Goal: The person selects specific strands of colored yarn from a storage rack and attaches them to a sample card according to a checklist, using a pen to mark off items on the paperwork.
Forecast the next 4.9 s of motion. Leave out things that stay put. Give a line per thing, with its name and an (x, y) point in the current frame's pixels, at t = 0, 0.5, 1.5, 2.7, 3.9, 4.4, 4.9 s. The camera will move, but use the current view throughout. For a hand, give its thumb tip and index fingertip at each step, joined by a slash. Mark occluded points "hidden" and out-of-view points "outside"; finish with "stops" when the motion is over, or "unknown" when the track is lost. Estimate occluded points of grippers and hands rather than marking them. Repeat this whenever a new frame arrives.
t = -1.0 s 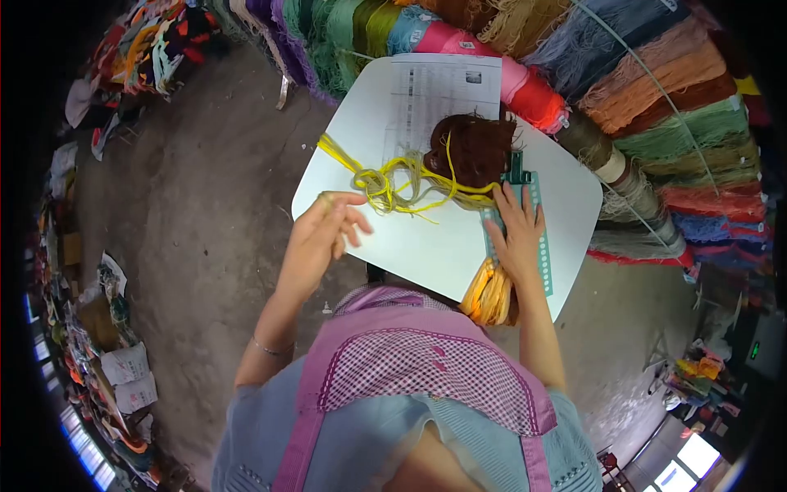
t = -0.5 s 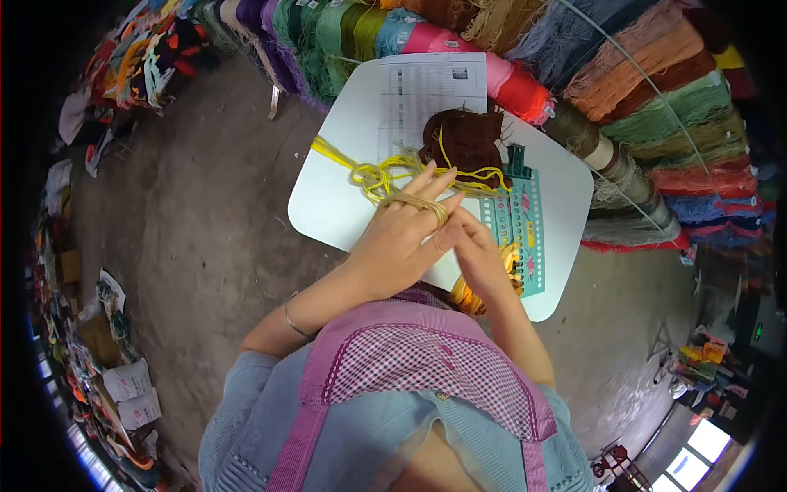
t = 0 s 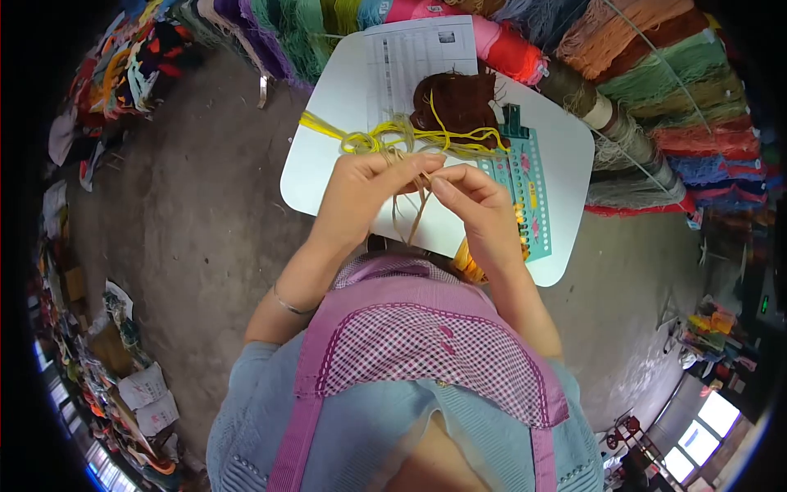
tan yarn strand: hidden hidden (438, 181) (427, 184) (505, 166) (493, 161) (484, 160)
bunch of tan yarn strands: (418, 187) (426, 187) (414, 188) (398, 191) hidden (446, 211) (437, 207)
left hand: (415, 158)/(434, 164) (419, 156)/(443, 165) (424, 176)/(448, 176) (405, 170)/(430, 175) (471, 167)/(473, 179) (486, 160)/(485, 171) (456, 154)/(461, 157)
right hand: (440, 186)/(431, 177) (441, 189)/(434, 184) (444, 201)/(438, 190) (440, 194)/(435, 185) (505, 174)/(508, 167) (494, 175)/(499, 167) (488, 173)/(498, 159)

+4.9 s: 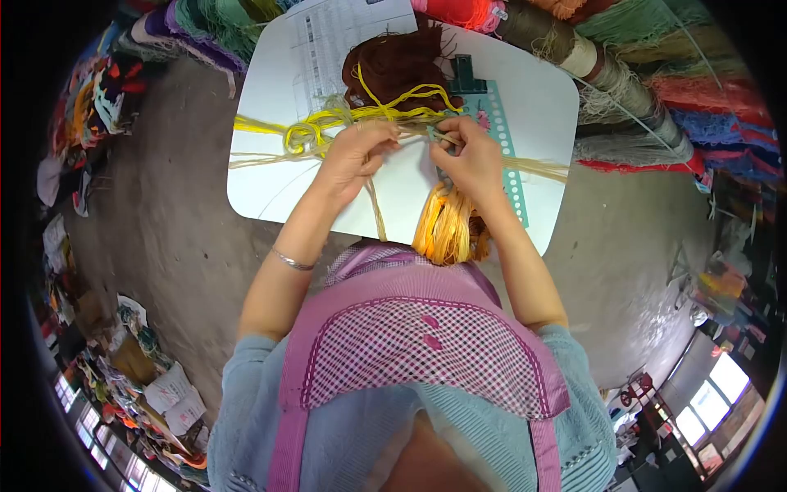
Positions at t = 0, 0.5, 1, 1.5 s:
tan yarn strand: (424, 133) (412, 142) (302, 142) (237, 185)
bunch of tan yarn strands: (373, 197) (350, 210) (207, 188) (290, 201)
teal sample card with yarn: (489, 154) (493, 158) (483, 164) (440, 212)
left hand: (387, 132)/(395, 134) (383, 140)/(371, 153) (165, 190)/(184, 172) (250, 180)/(301, 157)
right hand: (434, 146)/(446, 127) (430, 152)/(446, 128) (424, 149)/(436, 103) (303, 201)/(300, 201)

